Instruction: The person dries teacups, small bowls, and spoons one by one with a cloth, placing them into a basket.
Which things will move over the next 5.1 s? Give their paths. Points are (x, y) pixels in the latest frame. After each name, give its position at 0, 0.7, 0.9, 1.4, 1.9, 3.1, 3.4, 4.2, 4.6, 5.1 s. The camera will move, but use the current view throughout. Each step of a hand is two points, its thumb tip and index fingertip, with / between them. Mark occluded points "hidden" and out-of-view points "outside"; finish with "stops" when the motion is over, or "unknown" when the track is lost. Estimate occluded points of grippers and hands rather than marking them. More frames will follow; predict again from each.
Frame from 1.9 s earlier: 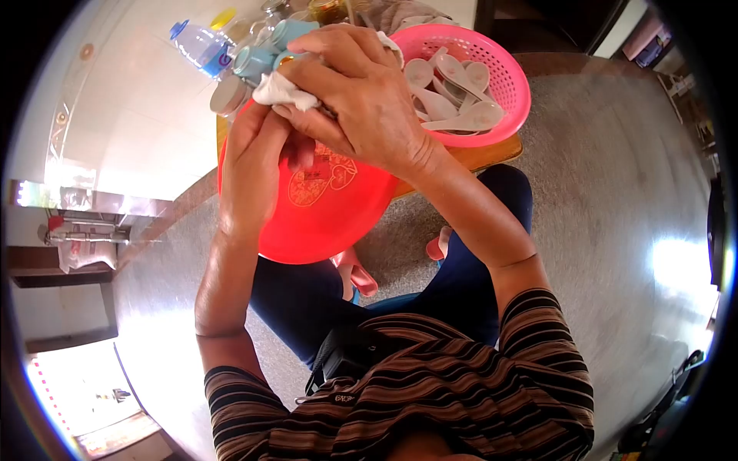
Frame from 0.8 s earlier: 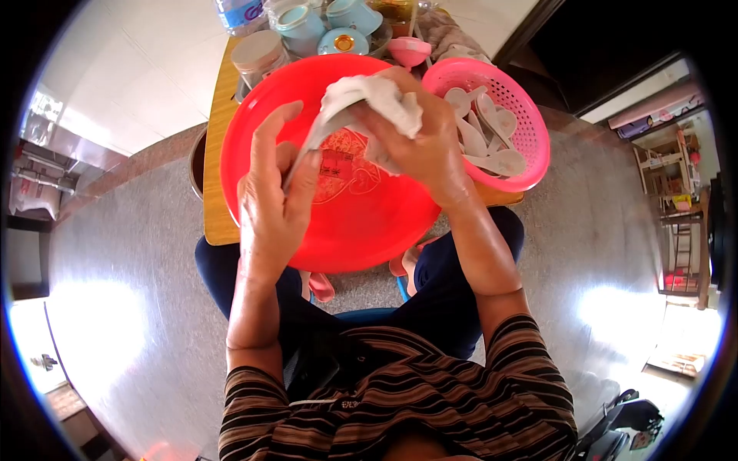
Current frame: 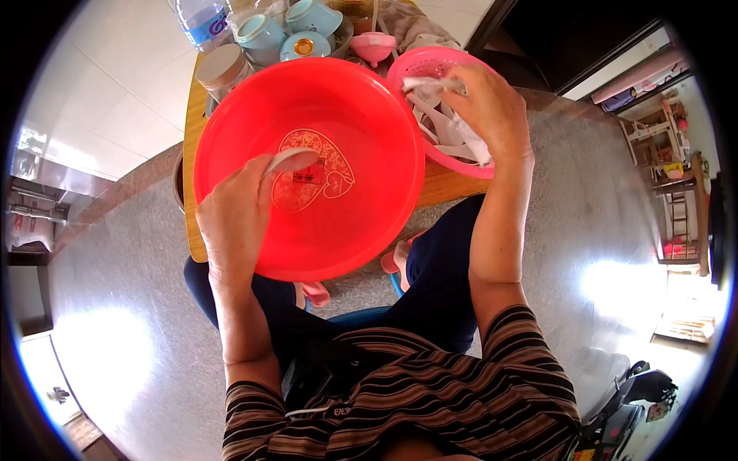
white cloth: (444, 98) (472, 101) (415, 90) (291, 163) (300, 157) (326, 146) (296, 200) (337, 150) (312, 195) (323, 161)
white ceramic soup spoon: (286, 161) (291, 178) (271, 187) stops
white ceramic soup spoon: hidden (458, 48) (389, 64) (247, 141) (251, 154) (268, 198) (259, 158) (257, 173) (272, 171) (243, 197)
left hand: (267, 170)/(262, 155) (269, 167)/(262, 162) (275, 154)/(278, 157) (273, 196)/(315, 172) (279, 175)/(320, 177) (308, 208)/(323, 168) (298, 196)/(311, 169) (271, 168)/(318, 206) (322, 200)/(329, 174) (305, 193)/(333, 171)
right hand: (442, 98)/(448, 81) (448, 86)/(460, 64) (381, 98)/(402, 74) (306, 157)/(305, 148) (319, 165)/(307, 153) (345, 133)/(326, 114) (327, 191)/(300, 168) (350, 143)/(336, 110) (317, 184)/(289, 151) (293, 166)/(289, 104)

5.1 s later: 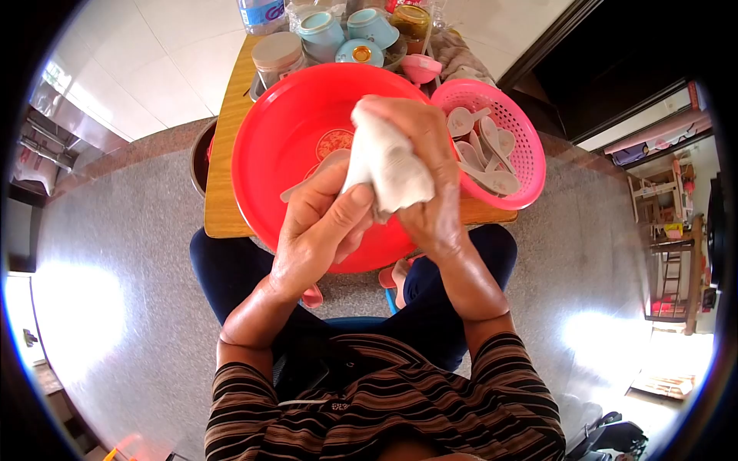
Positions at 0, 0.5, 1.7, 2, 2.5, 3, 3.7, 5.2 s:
white cloth: (390, 161) (438, 142) (505, 164) (510, 159) (480, 146) (342, 210) (370, 161) (386, 166)
white ceramic soup spoon: (360, 167) (372, 179) (332, 173) (332, 166) stops
white ceramic soup spoon: hidden hidden hidden hidden (436, 87) (294, 153) (359, 172) (353, 156)
left hand: (368, 186)/(388, 173) (359, 209)/(363, 187) (306, 180)/(305, 161) (303, 166)/(298, 148) (359, 180)/(363, 170) (308, 150)/(348, 152) (328, 159)/(389, 193) (335, 157)/(365, 191)
right hand: (361, 159)/(371, 104) (440, 141)/(432, 109) (508, 159)/(506, 145) (510, 153)/(513, 141) (496, 141)/(488, 113) (344, 208)/(344, 182) (370, 177)/(368, 162) (377, 161)/(383, 144)

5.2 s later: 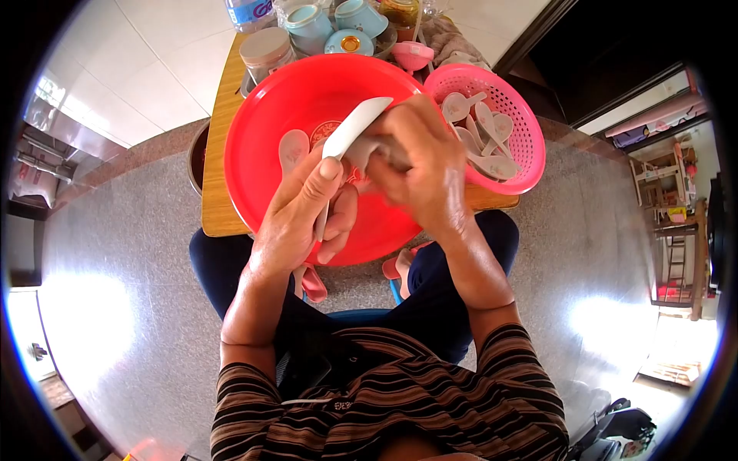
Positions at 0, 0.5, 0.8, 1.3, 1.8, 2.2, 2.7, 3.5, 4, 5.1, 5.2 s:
white cloth: (375, 152) (405, 116) (349, 162) (353, 135) (384, 144) (371, 163) (530, 147) (514, 148) (351, 194) (348, 159) (344, 164)
white ceramic soup spoon: (340, 144) (339, 149) (355, 139) (344, 161) (346, 180) (343, 190) (328, 164) (326, 160) hidden hidden hidden
white ceramic soup spoon: hidden hidden hidden hidden hidden hidden hidden (499, 113) (303, 127) (343, 148) (342, 146)
left hand: (320, 145)/(355, 178) (343, 169)/(357, 148) (367, 183)/(366, 176) (363, 175)/(368, 164) (366, 205)/(377, 171) (367, 205)/(367, 184) (322, 184)/(316, 168) (321, 186)/(322, 167) (308, 141)/(341, 138) (347, 176)/(359, 201) (342, 172)/(356, 196)
right hand: (366, 148)/(370, 130) (406, 109)/(412, 92) (360, 174)/(350, 145) (376, 151)/(363, 126) (384, 136)/(367, 107) (367, 148)/(349, 133) (530, 118)/(532, 107) (509, 131)/(510, 115) (343, 199)/(334, 154) (368, 154)/(362, 140) (351, 174)/(348, 160)

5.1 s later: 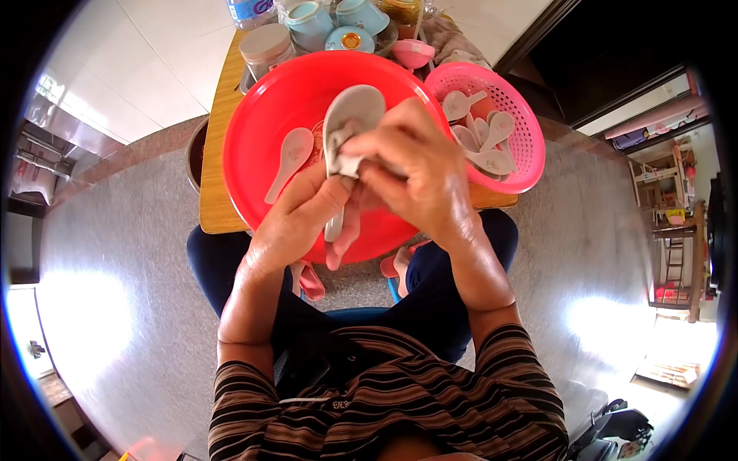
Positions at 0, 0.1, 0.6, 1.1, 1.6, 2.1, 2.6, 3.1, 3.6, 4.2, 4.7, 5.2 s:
white cloth: (348, 156) (344, 160) (370, 134) (377, 142) (356, 144) (343, 159) (383, 135) (440, 136) (494, 144) (486, 140) (496, 130) (366, 168)
white ceramic soup spoon: (344, 144) (343, 143) (344, 136) (359, 173) (356, 176) (355, 146) (352, 171) (358, 158) (329, 161) (344, 182) (362, 204) (362, 204)
left hand: (347, 172)/(359, 198) (342, 169)/(357, 193) (323, 146)/(351, 188) (376, 200)/(363, 189) (375, 196)/(364, 181) (364, 189)/(360, 164) (373, 194)/(369, 180) (365, 192)/(351, 178) (329, 183)/(321, 170) (330, 195)/(327, 174) (355, 181)/(353, 163) (309, 161)/(352, 164)
right hand: (369, 151)/(363, 137) (351, 170)/(349, 157) (369, 138)/(376, 127) (382, 135)/(379, 117) (357, 158)/(353, 144) (353, 175)/(348, 160) (384, 129)/(387, 110) (454, 89)/(457, 90) (493, 116)/(502, 113) (472, 110)/(476, 107) (497, 105)/(515, 92) (336, 210)/(322, 206)

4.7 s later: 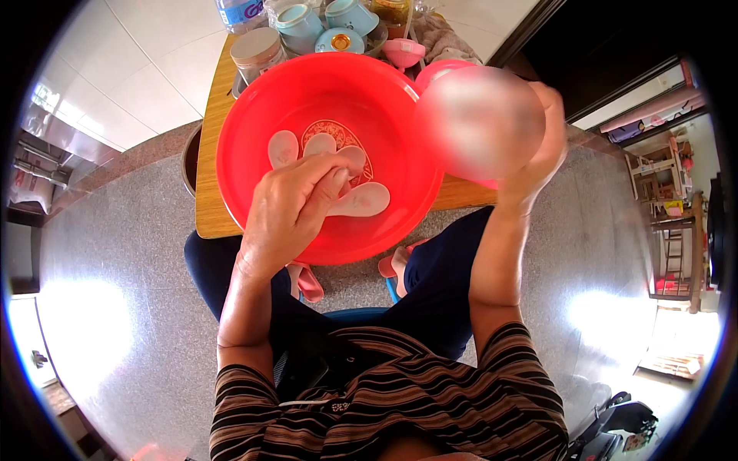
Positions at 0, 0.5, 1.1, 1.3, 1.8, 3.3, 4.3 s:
white cloth: (484, 124) (355, 168) (380, 156) (320, 167) (383, 149) (400, 142) (403, 132)
white ceramic soup spoon: hidden (309, 132) (345, 151) (339, 138) (354, 150) (336, 136) (371, 179)
left hand: (346, 181)/(344, 163) (299, 162)/(342, 164) (341, 183)/(356, 210) (333, 187)/(344, 203) (352, 204)/(357, 220) (341, 174)/(347, 157) (370, 214)/(362, 200)
right hand: (485, 99)/(502, 86) (326, 210)/(311, 206) (374, 165)/(389, 121) (334, 180)/(329, 164) (374, 158)/(374, 84) (390, 130)/(394, 76) (392, 119)/(391, 95)

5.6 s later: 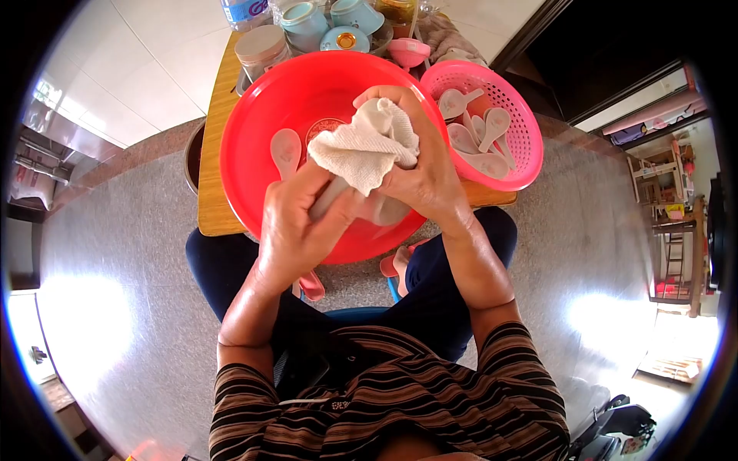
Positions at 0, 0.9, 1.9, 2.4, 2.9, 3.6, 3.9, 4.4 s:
white cloth: (367, 148) (403, 138) (402, 138) (399, 137) (399, 136) (395, 137) (392, 137) (419, 144)
white ceramic soup spoon: (337, 190) (372, 187) (371, 187) (368, 185) (368, 185) (360, 181) (368, 188) (385, 186)
left hand: (362, 191)/(358, 172) (376, 212)/(359, 202) (368, 208)/(358, 198) (369, 208)/(357, 196) (373, 205)/(357, 201) (369, 208)/(359, 197) (366, 203)/(359, 187) (359, 183)/(371, 204)
right hand: (358, 159)/(369, 103) (391, 130)/(388, 90) (388, 133)/(390, 85) (388, 138)/(384, 93) (391, 130)/(397, 82) (388, 126)/(387, 95) (385, 139)/(392, 89) (402, 165)/(400, 111)

